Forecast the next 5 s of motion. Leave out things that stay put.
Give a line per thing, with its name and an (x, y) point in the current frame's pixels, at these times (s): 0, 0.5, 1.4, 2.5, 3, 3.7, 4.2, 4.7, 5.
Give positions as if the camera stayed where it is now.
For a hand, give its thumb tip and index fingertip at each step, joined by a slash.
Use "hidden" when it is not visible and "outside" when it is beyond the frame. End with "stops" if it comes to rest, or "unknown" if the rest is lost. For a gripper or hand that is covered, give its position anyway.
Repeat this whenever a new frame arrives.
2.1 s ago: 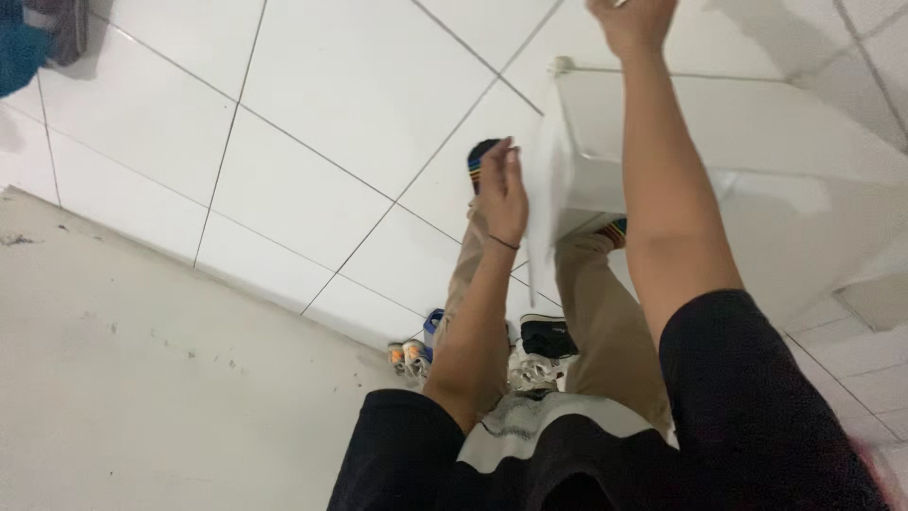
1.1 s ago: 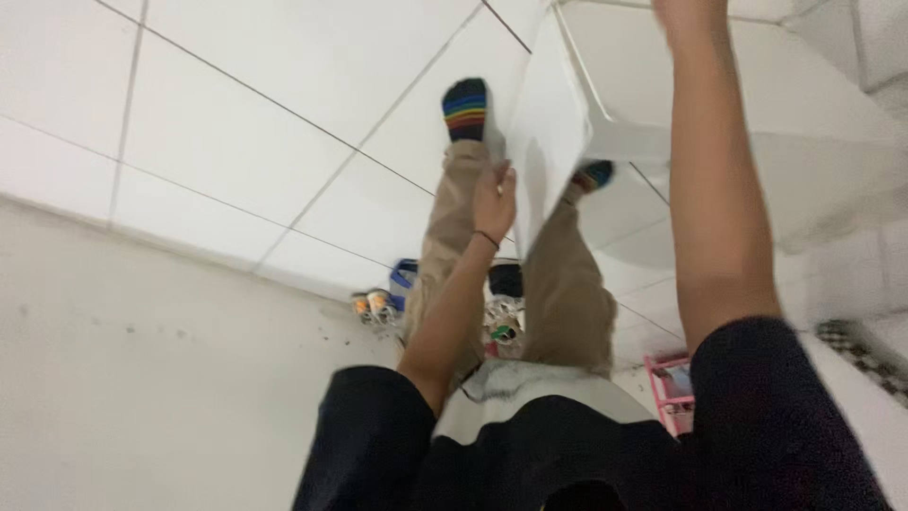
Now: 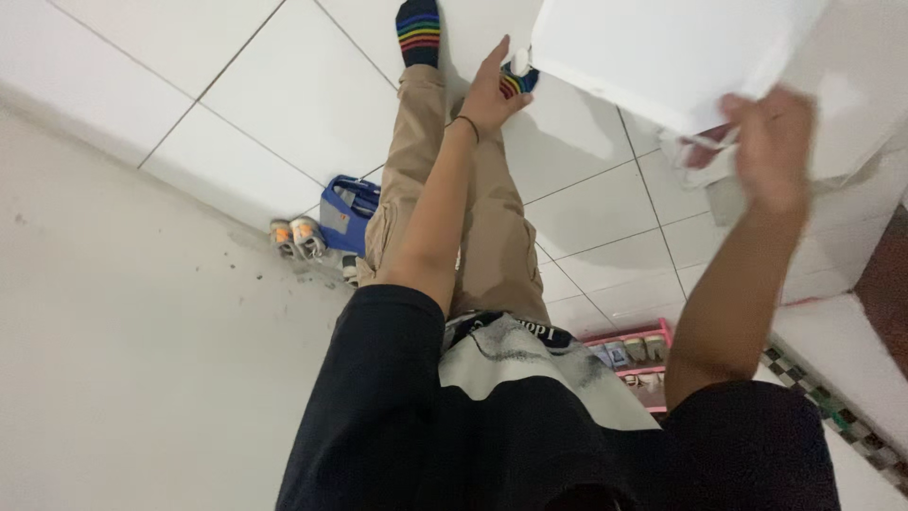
white square plastic panel: (667, 50) (638, 15) outside outside outside outside outside outside outside
round white connector: (521, 61) (592, 46) hidden hidden hidden (495, 134) (481, 123) (471, 124) (465, 96)
translucent white plastic panel: hidden hidden (750, 10) (742, 1) (746, 7) (723, 57) (718, 111) stops
left hand: (528, 93)/(505, 36) (615, 48)/(594, 24) (570, 33)/(549, 56) (559, 54)/(536, 91) (566, 90)/(549, 120) (492, 112)/(500, 140) (468, 104)/(490, 124) (439, 78)/(454, 88) (427, 66)/(445, 75)
right hand: (730, 100)/(711, 124) (793, 59)/(744, 26) outside (630, 46)/(609, 50) (648, 55)/(614, 60) (617, 108)/(606, 115) (504, 117)/(484, 130) (471, 113)/(470, 121) (457, 93)/(465, 98)

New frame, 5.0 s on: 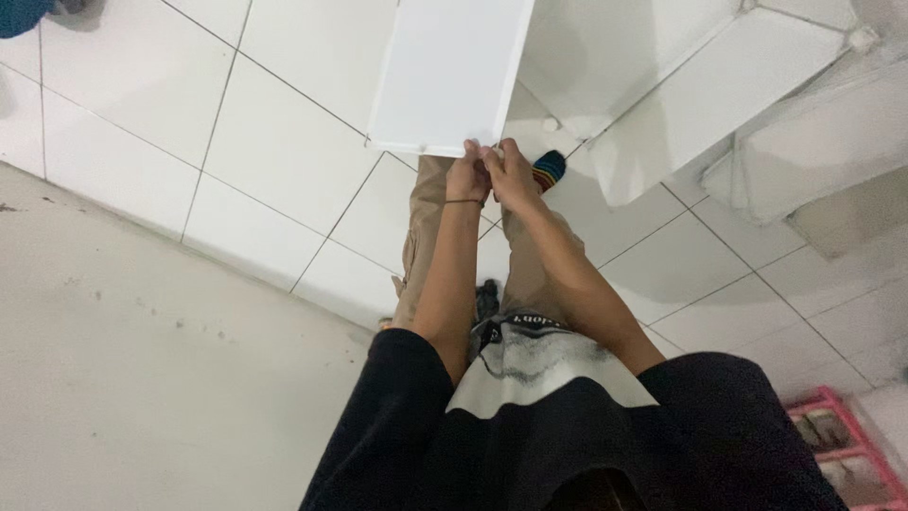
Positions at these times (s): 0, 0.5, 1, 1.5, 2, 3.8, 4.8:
white square plastic panel: (451, 68) (449, 62) (472, 60) (400, 43) (400, 38) outside outside
round white connector: (497, 153) (490, 154) (499, 133) (509, 106) (513, 107) hidden outside
left hand: (466, 139)/(482, 143) (460, 140)/(471, 143) (488, 76)/(470, 98) (458, 78)/(467, 77) (457, 63)/(474, 88) (401, 65)/(412, 74) outside
right hand: (489, 152)/(498, 156) (480, 152)/(491, 154) (495, 138)/(507, 129) (476, 104)/(517, 96) (486, 105)/(511, 104) outside outside

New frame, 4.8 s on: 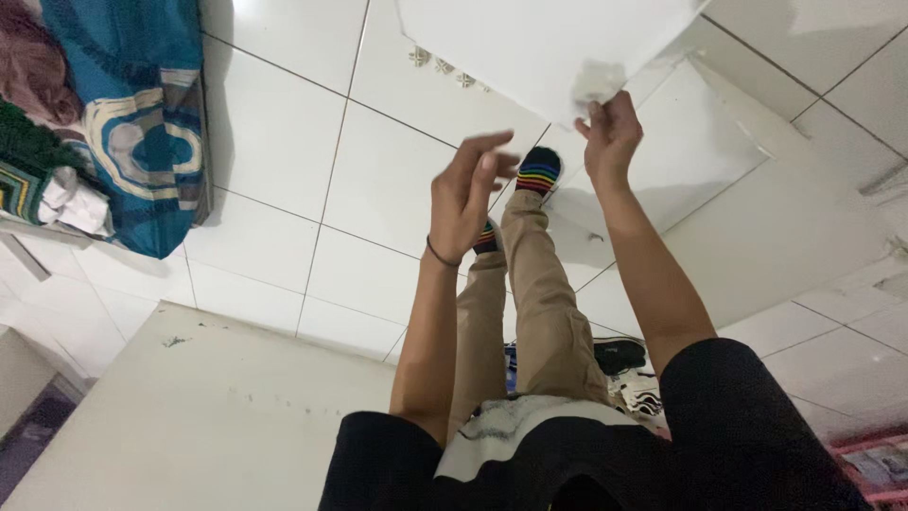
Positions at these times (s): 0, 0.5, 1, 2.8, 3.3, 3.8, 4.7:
white square plastic panel: (546, 43) (536, 18) hidden hidden hidden hidden hidden
white wire-framed plastic panel: (738, 106) (738, 106) (738, 106) hidden hidden hidden (759, 247)
glossy white plastic panel: (667, 156) (667, 156) (667, 156) (667, 156) (667, 156) (667, 156) (653, 175)
left hand: (485, 158)/(503, 144) (440, 247)/(453, 241) (466, 254)/(478, 250) (541, 230)/(546, 224) (516, 224)/(521, 220) (544, 227)/(549, 223) (660, 269)/(652, 258)
right hand: (590, 105)/(592, 98) (549, 10)/(560, 2) (565, 40)/(558, 47) unknown

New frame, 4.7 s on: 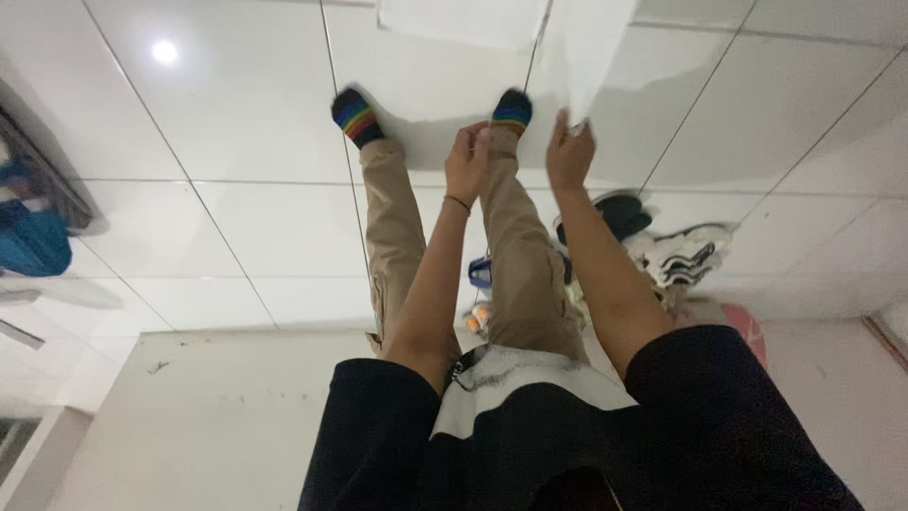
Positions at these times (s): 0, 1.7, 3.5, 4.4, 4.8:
translucent white plastic panel: hidden hidden (333, 14) outside outside
white wire-framed plastic panel: (589, 50) hidden (562, 3) outside outside
glossy white plastic panel: (461, 20) (486, 59) (458, 45) stops
left hand: (485, 129)/(484, 121) (436, 161)/(442, 136) outside outside outside

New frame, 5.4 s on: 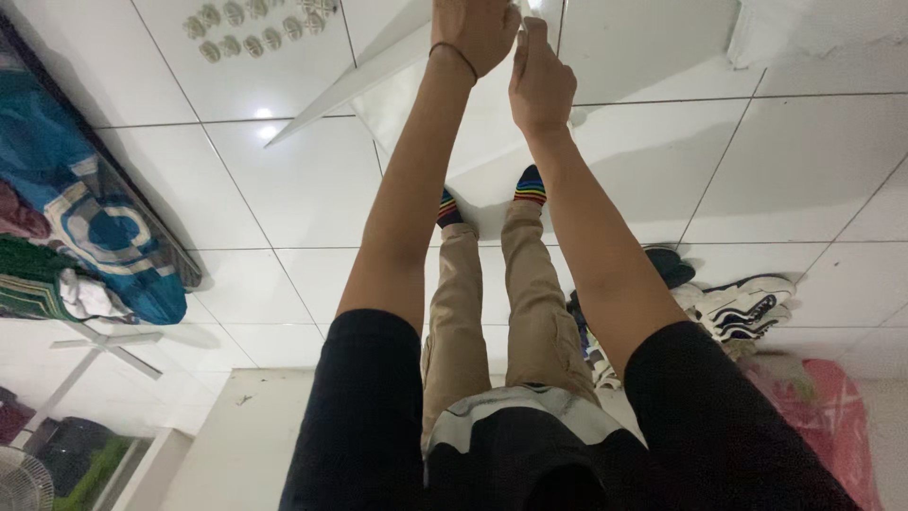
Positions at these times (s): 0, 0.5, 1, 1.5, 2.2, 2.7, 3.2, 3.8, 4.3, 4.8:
translucent white plastic panel: (369, 78) (382, 62) (408, 57) (462, 46) (512, 52) (684, 10) outside hidden hidden hidden
white wire-framed plastic panel: (522, 35) outside (537, 12) hidden hidden (408, 51) (408, 51) (393, 84) (386, 83) (379, 114)
left hand: (509, 17)/(498, 22) (522, 7)/(504, 11) outside (412, 50)/(388, 50) (529, 80)/(534, 44) (430, 152)/(416, 138) (450, 198)/(423, 191) (439, 161)/(430, 172) (439, 169)/(433, 202) (437, 186)/(433, 214)
right hand: (523, 40)/(530, 23) (518, 43)/(527, 26) (529, 29)/(547, 7) outside (554, 160)/(563, 146) (637, 89)/(641, 89) outside (582, 66)/(574, 69) (475, 121)/(458, 135) (473, 132)/(465, 133)

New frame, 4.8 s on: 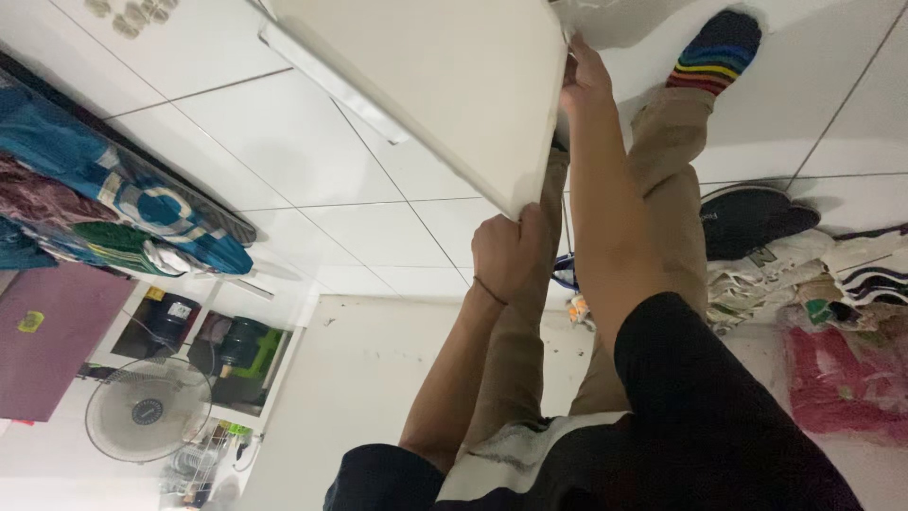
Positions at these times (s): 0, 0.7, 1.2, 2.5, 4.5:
white wire-framed plastic panel: (433, 78) (433, 72) (536, 107) (508, 307) (581, 247)
glossy white plastic panel: (348, 97) (348, 97) (348, 97) (343, 245) (336, 231)
left hand: (534, 206)/(525, 246) (525, 221)/(522, 238) (568, 241)/(555, 259) (447, 22)/(444, 32) (457, 69)/(445, 41)
right hand: (577, 35)/(564, 34) (572, 43)/(562, 46) outside (494, 248)/(489, 207) (663, 226)/(677, 227)

